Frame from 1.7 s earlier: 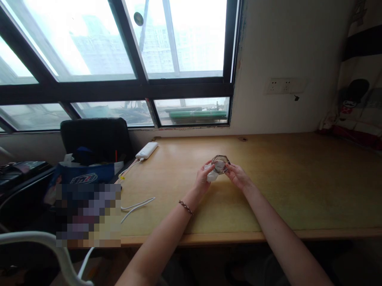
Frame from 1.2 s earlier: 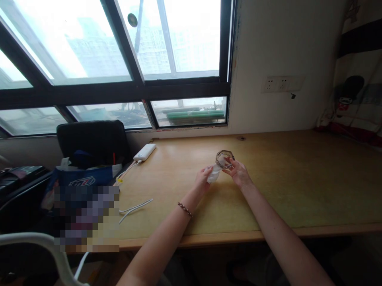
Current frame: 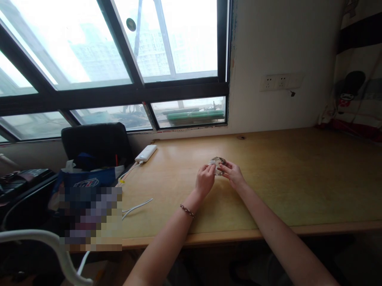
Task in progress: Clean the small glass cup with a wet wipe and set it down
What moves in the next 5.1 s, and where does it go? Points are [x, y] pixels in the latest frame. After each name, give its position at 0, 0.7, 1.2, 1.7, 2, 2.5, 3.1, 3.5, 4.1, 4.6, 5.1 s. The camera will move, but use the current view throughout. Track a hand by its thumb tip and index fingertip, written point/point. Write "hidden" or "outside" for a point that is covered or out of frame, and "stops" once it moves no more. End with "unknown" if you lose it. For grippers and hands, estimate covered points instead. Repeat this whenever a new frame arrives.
white wet wipe: [214, 166] [220, 170] [215, 170] [221, 173] [221, 169] [224, 170] [214, 163] [222, 166] [223, 169] [212, 163] [207, 165]
left hand: [215, 171]/[218, 168] [224, 174]/[226, 175] [227, 180]/[222, 171] [230, 181]/[229, 170] [230, 179]/[223, 164] [230, 178]/[229, 171] [224, 174]/[221, 163] [229, 174]/[223, 170] [223, 173]/[226, 173] [212, 171]/[221, 164] [207, 164]/[210, 168]
right hand: [221, 165]/[221, 162] [224, 163]/[223, 163] [225, 164]/[223, 164] [224, 165]/[222, 165] [224, 163]/[223, 163] [229, 162]/[226, 161] [228, 160]/[224, 160] [227, 161]/[225, 159] [226, 162]/[223, 161] stops

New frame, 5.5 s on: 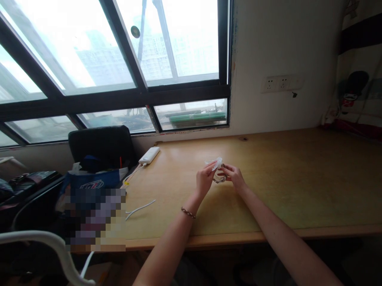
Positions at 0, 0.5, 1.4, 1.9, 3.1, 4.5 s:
small glass cup: [220, 173] [218, 169] [221, 168] [221, 164] [271, 147] [272, 147]
white wet wipe: [216, 164] [209, 167] [217, 178] [214, 175] [217, 173] [224, 168]
left hand: [217, 168]/[220, 163] [211, 166]/[212, 170] [217, 168]/[221, 170] [216, 169]/[217, 169] [215, 168]/[217, 167] [224, 174]/[218, 162]
right hand: [222, 168]/[220, 166] [225, 166]/[222, 162] [228, 164]/[226, 162] [220, 172]/[221, 171] [274, 151]/[274, 150] [233, 167]/[235, 166]

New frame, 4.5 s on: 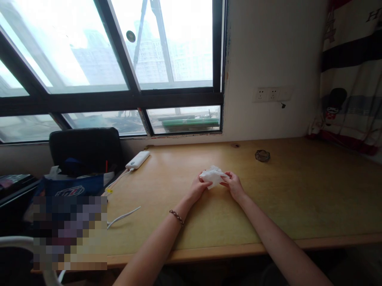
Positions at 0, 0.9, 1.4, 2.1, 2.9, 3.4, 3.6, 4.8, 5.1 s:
white wet wipe: [213, 176] [211, 180] [214, 177] [225, 170] [209, 176] [220, 175] [220, 175] [223, 175] [215, 180]
left hand: [213, 183]/[208, 170] [212, 184]/[208, 170] [207, 178]/[209, 177] [205, 173]/[205, 172] [199, 175]/[206, 171] [203, 175]/[204, 174] [203, 175]/[203, 173] [210, 178]/[209, 173] [217, 186]/[217, 180]
right hand: [222, 176]/[224, 174] [216, 187]/[214, 176] [225, 174]/[224, 175] [233, 168]/[232, 169] [226, 171]/[222, 172] [238, 167]/[238, 163] [239, 166]/[240, 163] [226, 174]/[228, 175] [220, 181]/[221, 181]

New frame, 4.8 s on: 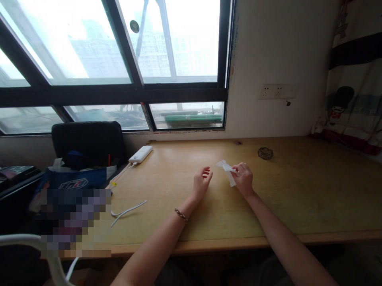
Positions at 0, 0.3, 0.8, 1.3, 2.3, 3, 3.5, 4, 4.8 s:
white wet wipe: [227, 171] [219, 176] [221, 174] [226, 190] [217, 174] [224, 182] [222, 197] [223, 179] [219, 176]
left hand: [214, 174]/[213, 168] [222, 181]/[221, 175] [208, 169]/[210, 175] [221, 182]/[223, 183] [216, 176]/[216, 169] [217, 181]/[220, 176] [216, 186]/[220, 181] [205, 172]/[207, 163] [216, 179]/[218, 175]
right hand: [231, 169]/[232, 171] [225, 176]/[225, 177] [230, 170]/[230, 165] [229, 170]/[228, 170] [227, 171]/[228, 164] [227, 172]/[226, 172] [221, 182]/[220, 176] [229, 169]/[228, 171] [226, 172]/[224, 174]

